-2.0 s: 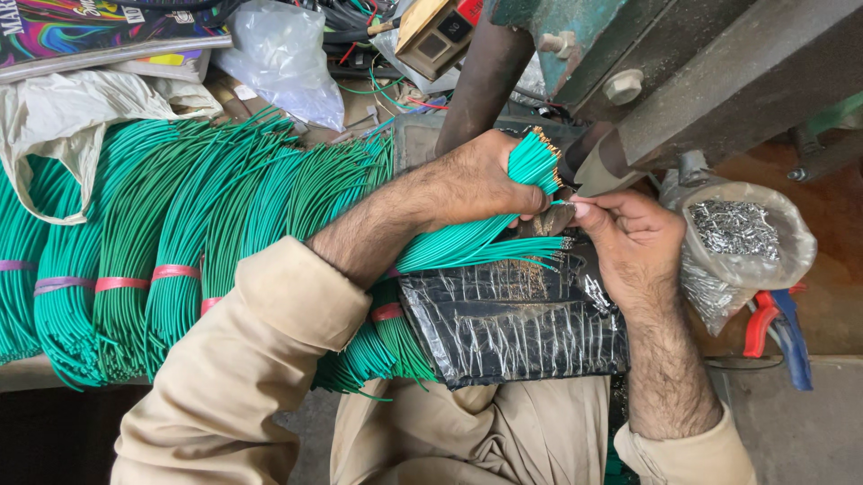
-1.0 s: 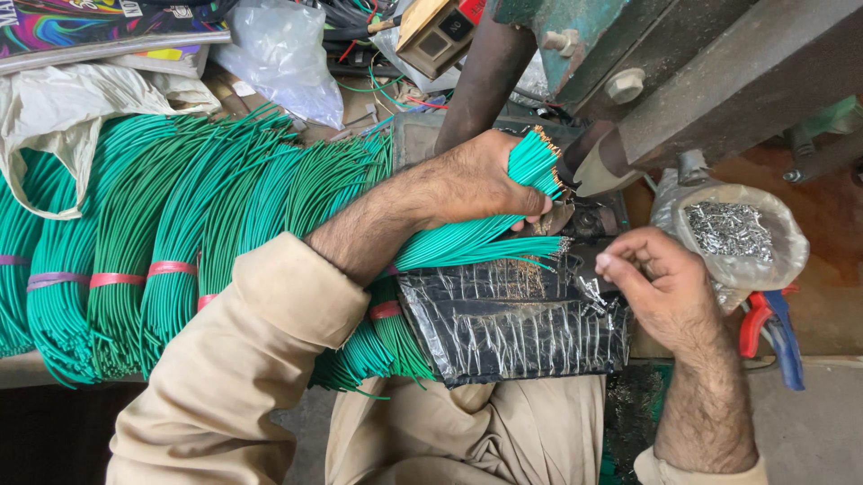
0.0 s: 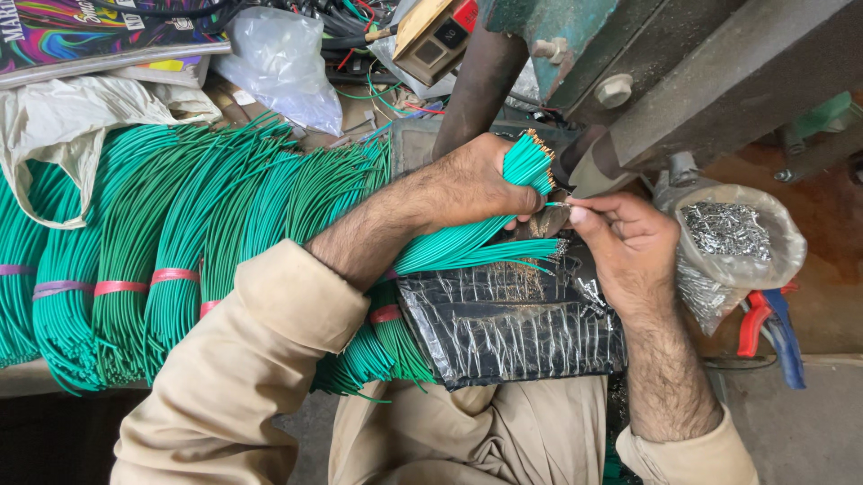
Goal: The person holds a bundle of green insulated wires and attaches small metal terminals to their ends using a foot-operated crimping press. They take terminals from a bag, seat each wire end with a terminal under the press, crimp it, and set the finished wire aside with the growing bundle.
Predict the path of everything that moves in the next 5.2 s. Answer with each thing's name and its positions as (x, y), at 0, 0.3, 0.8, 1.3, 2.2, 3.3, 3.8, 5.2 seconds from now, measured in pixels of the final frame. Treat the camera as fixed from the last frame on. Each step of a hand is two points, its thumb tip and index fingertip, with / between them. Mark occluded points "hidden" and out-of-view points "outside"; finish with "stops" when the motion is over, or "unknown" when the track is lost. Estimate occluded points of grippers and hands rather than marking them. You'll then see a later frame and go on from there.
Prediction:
right hand: (577, 217)/(576, 201) (607, 279)/(601, 261) (615, 231)/(610, 220) (580, 209)/(578, 201) (596, 279)/(590, 258) (580, 212)/(582, 206) (603, 268)/(597, 251) (579, 209)/(577, 197)

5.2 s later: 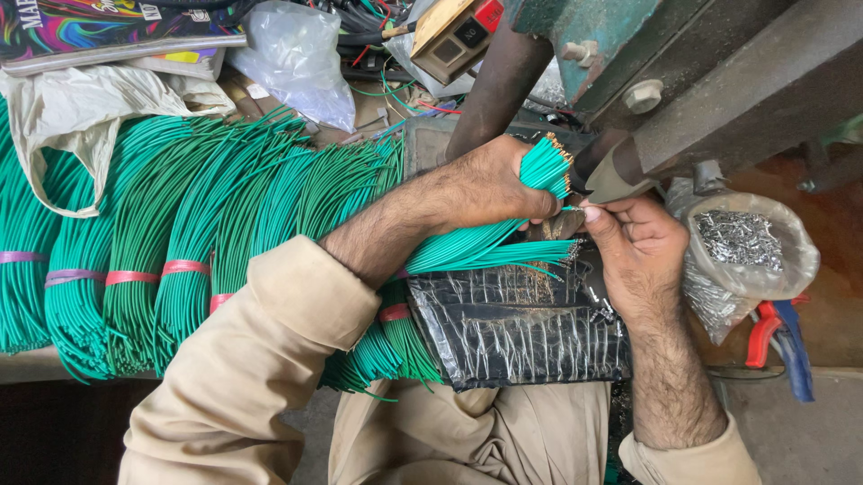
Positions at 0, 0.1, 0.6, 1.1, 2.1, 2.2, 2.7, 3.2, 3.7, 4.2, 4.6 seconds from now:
right hand: (590, 212)/(588, 200) (586, 212)/(585, 204) (608, 281)/(602, 262) (609, 225)/(609, 212) (619, 296)/(613, 275) (618, 313)/(610, 292) (625, 236)/(626, 227) (596, 210)/(595, 203) (592, 214)/(590, 206) (587, 216)/(587, 209) (608, 274)/(604, 256)

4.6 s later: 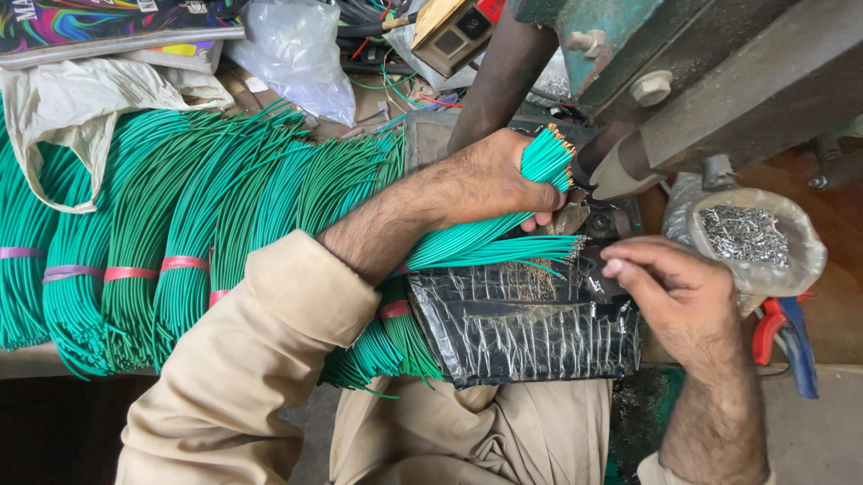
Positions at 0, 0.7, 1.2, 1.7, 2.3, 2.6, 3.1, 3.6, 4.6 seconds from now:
right hand: (611, 269)/(607, 251) (605, 211)/(604, 202) (590, 210)/(589, 199) (592, 211)/(590, 204) (598, 276)/(605, 268) (612, 281)/(603, 263) (615, 234)/(612, 220) (592, 210)/(591, 198) (624, 262)/(620, 250)

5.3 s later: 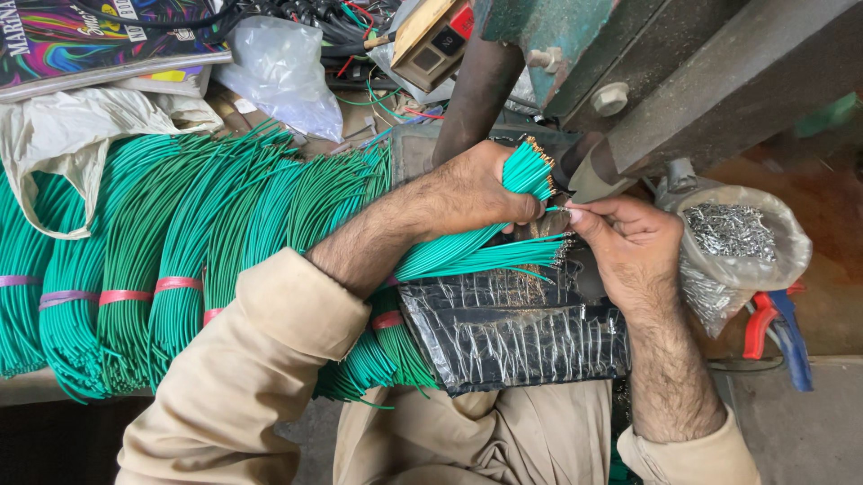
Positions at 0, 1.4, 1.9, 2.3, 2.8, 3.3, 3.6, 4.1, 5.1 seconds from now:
right hand: (576, 215)/(577, 207) (609, 277)/(605, 261) (585, 216)/(584, 207) (574, 216)/(575, 212) (623, 322)/(620, 303) (596, 222)/(599, 211) (575, 215)/(575, 206) (601, 239)/(598, 222) (621, 311)/(615, 295)

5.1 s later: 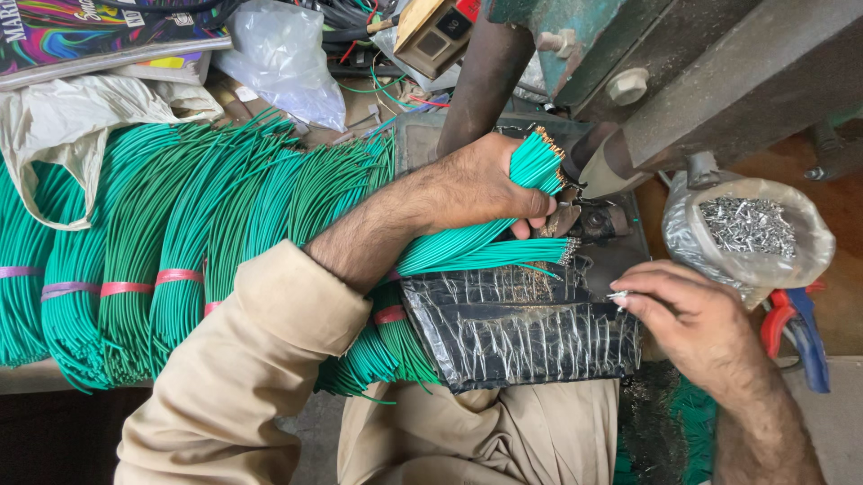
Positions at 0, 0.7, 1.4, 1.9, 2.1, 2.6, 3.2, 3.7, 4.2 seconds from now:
right hand: (631, 306)/(625, 290) (655, 253)/(658, 250) (589, 213)/(591, 201) (591, 227)/(598, 215) (616, 215)/(621, 206) (588, 208)/(591, 197) (582, 208)/(583, 200) (615, 235)/(609, 221) (634, 231)/(629, 227)

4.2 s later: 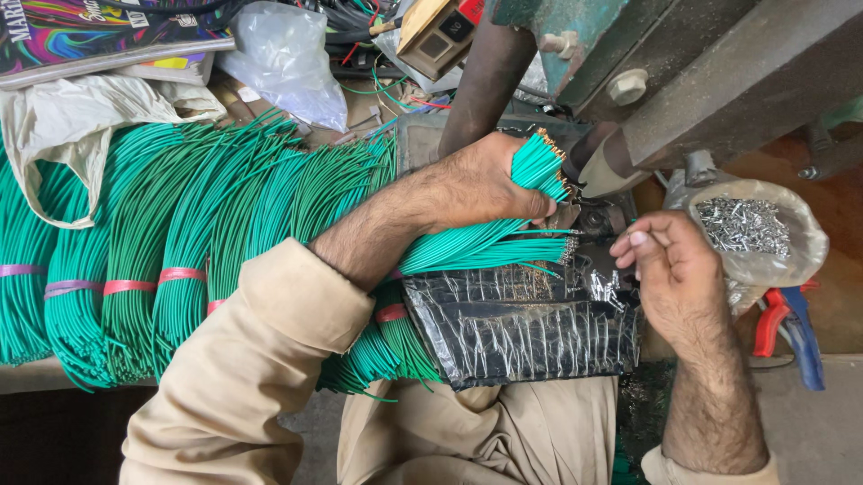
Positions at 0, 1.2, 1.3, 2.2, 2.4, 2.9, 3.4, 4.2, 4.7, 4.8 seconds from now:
right hand: (631, 231)/(626, 228) (595, 270)/(593, 257) (588, 299)/(581, 282) (583, 210)/(583, 204) (585, 216)/(584, 204) (619, 252)/(620, 243) (591, 206)/(589, 203) (605, 234)/(602, 217) (611, 261)/(619, 253) (615, 242)/(616, 222)

